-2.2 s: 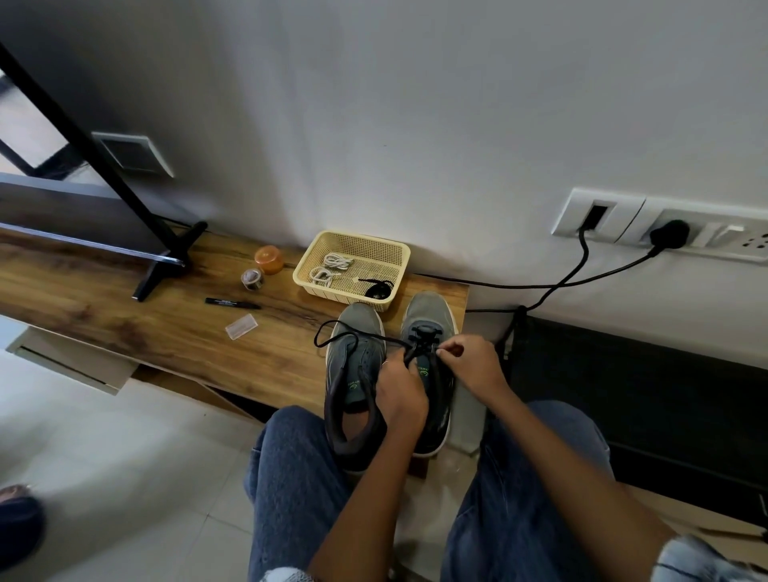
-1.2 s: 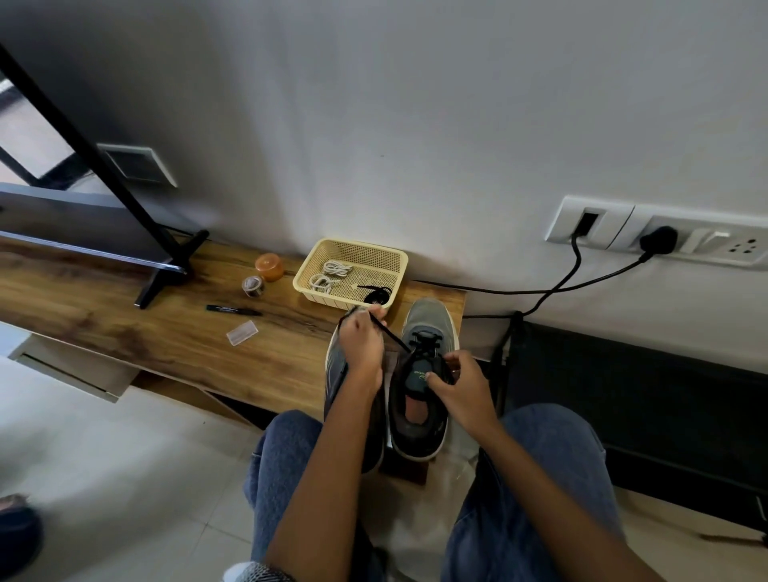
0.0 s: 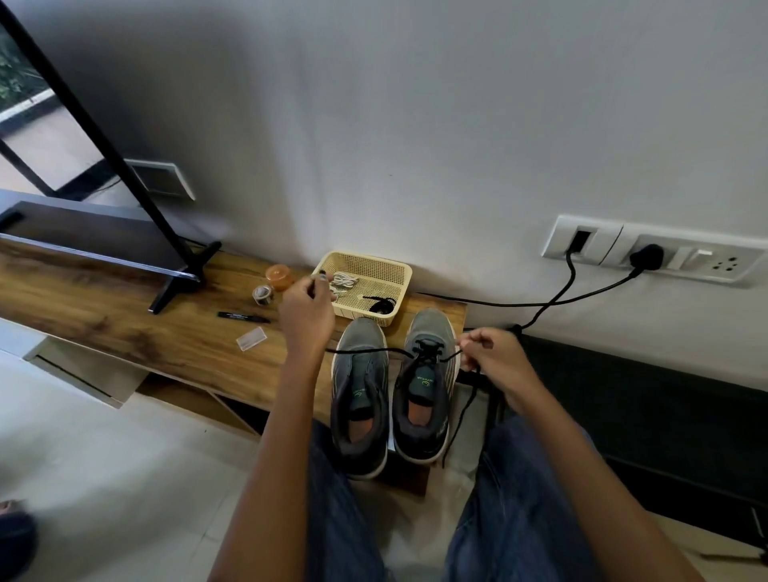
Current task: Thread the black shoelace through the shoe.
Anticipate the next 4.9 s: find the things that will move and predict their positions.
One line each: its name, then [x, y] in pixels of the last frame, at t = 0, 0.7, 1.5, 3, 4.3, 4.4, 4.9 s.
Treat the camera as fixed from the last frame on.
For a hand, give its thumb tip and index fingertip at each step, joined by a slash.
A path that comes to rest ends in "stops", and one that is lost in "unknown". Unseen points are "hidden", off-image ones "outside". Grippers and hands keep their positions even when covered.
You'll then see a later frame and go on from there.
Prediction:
black shoelace: [425, 353] [436, 353] [411, 354] stops
left hand: [318, 275]/[337, 280] [414, 368]/[402, 358] [393, 364]/[399, 365] [392, 362]/[399, 367] [366, 353]/[368, 355] [350, 352]/[353, 352] [359, 354]/[362, 339]
right hand: [465, 341]/[455, 345] [536, 219]/[505, 195] [412, 359]/[410, 363] [409, 365]/[405, 366] [433, 387]/[442, 383] stops

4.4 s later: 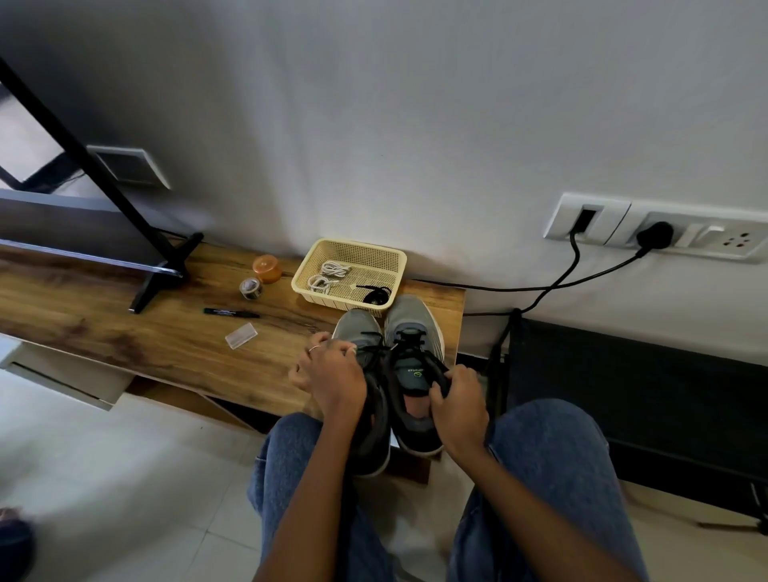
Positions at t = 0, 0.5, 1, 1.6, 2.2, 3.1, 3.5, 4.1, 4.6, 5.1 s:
left hand: [346, 348]/[348, 348] [355, 351]/[358, 334] [361, 344]/[363, 351] [381, 346]/[386, 331] [314, 344]/[318, 347] [391, 344]/[387, 342] [388, 350]/[382, 348] [393, 344]/[381, 367] [399, 350]/[399, 363] [389, 338]/[381, 354]
right hand: [437, 382]/[445, 377] [435, 384]/[441, 380] [437, 383]/[442, 380] [434, 383]/[441, 379] [437, 382]/[444, 380] [427, 392]/[427, 371] [429, 393]/[429, 372] [430, 392]/[428, 375] [431, 398]/[429, 377] [430, 399]/[430, 378]

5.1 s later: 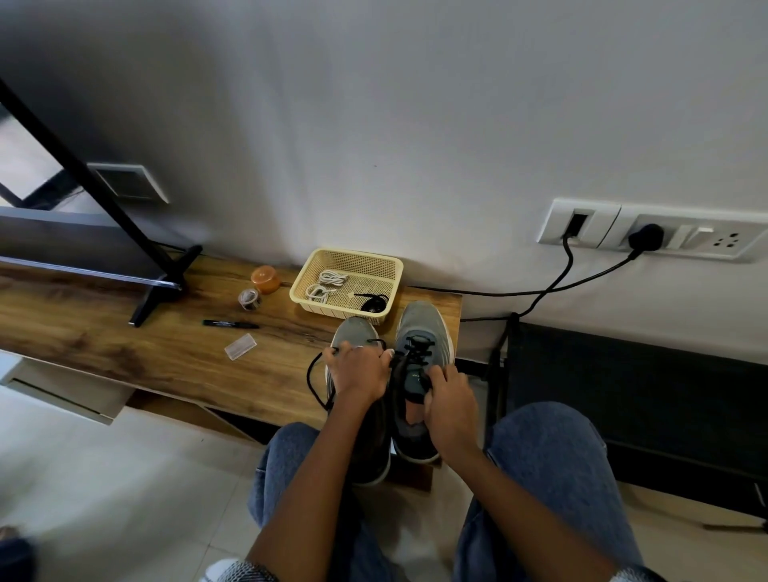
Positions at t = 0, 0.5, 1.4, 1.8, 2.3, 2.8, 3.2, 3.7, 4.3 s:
black shoelace: [413, 349] [407, 350] [395, 348] [406, 348] [410, 361] [407, 362] [412, 357] [418, 359] [422, 361]
left hand: [387, 345]/[380, 361] [365, 307]/[375, 316] [299, 192]/[309, 183] [381, 320]/[402, 317] [409, 409]/[417, 378] [391, 399]/[405, 391] [412, 377]/[414, 374] [407, 367]/[409, 369] [414, 370]/[415, 363]
right hand: [429, 405]/[429, 384] [431, 403]/[429, 383] [431, 396]/[428, 378] [422, 369]/[424, 354] [416, 413]/[416, 412] [438, 382]/[437, 383] [427, 377]/[427, 372] [441, 372]/[432, 366] [440, 378]/[440, 373]

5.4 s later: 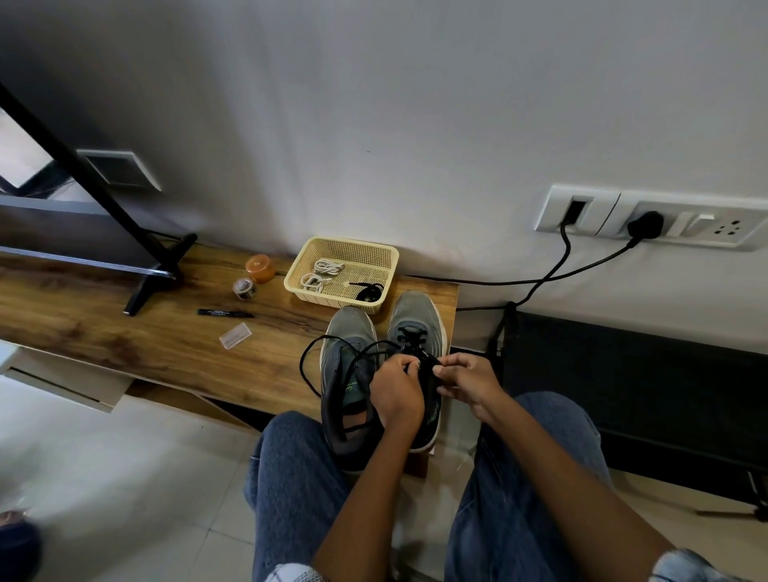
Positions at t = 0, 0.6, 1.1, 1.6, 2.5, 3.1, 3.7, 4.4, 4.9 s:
left hand: [409, 358]/[413, 359] [403, 360]/[409, 365] [409, 356]/[414, 358] [410, 354]/[414, 355] [436, 399]/[420, 384] [428, 395]/[418, 384] [431, 396]/[418, 380] [428, 392]/[417, 379] [425, 397]/[418, 385]
right hand: [435, 370]/[436, 367] [428, 369]/[425, 363] [437, 351]/[432, 360] [449, 354]/[443, 355] [428, 354]/[428, 362] [478, 332]/[488, 331] [455, 359]/[451, 355] [431, 365]/[431, 370] [445, 372]/[448, 371]

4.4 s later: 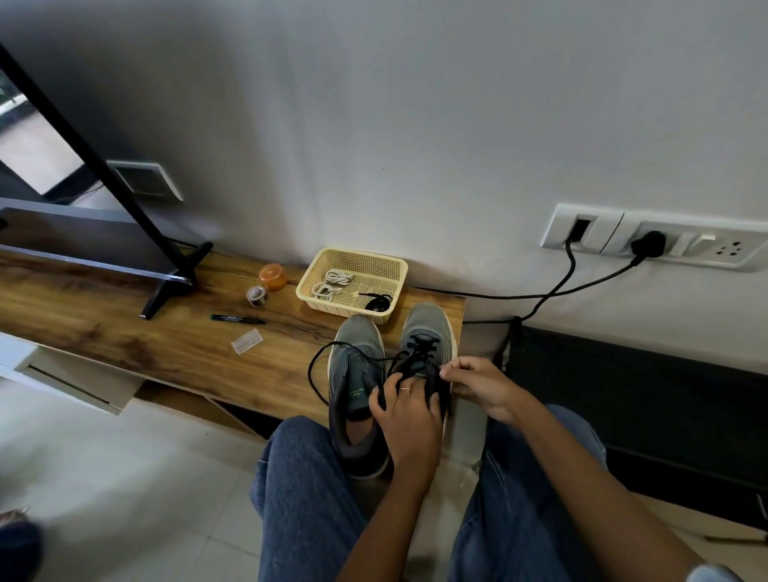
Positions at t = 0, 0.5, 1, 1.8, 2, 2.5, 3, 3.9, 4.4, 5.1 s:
left hand: [435, 401]/[424, 388] [431, 406]/[425, 394] [439, 414]/[428, 384] [432, 397]/[419, 380] [434, 392]/[420, 370] [410, 366]/[406, 356] [406, 368]/[401, 359] [423, 377]/[421, 367] [426, 379]/[421, 370] [427, 383]/[419, 369]
right hand: [438, 374]/[439, 379] [452, 381]/[455, 379] [448, 354]/[450, 354] [506, 342]/[498, 347] [482, 372]/[485, 374] [424, 351]/[427, 355] [432, 389]/[431, 372] [439, 367]/[442, 373] stops

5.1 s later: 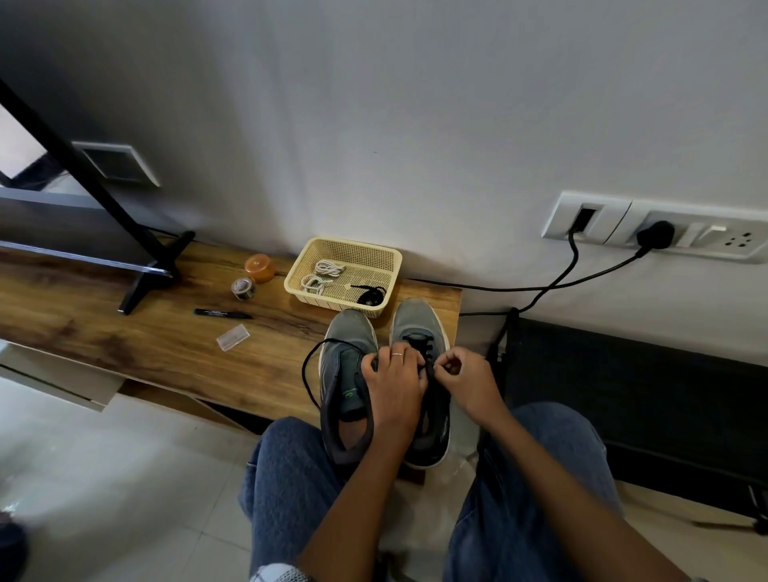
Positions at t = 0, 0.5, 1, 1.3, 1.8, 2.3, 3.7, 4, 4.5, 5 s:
black shoelace: [420, 346] [415, 351] [411, 354] [410, 354] [410, 359] [411, 361] [424, 358] [427, 356] [428, 357] [422, 372]
left hand: [423, 381]/[415, 367] [405, 362]/[392, 360] [357, 347]/[354, 350] [334, 334]/[332, 343] [302, 311]/[318, 325] [349, 342]/[365, 350] [391, 369]/[391, 360] [401, 387]/[400, 372] [402, 402]/[404, 388] [444, 406]/[457, 402]
right hand: [436, 368]/[437, 370] [439, 366]/[438, 364] [426, 377]/[437, 373] [424, 384]/[442, 384] [435, 394]/[447, 390] [430, 374]/[435, 379] [545, 345]/[525, 352] [542, 340]/[524, 320] [517, 343]/[517, 304] [438, 419]/[431, 437]

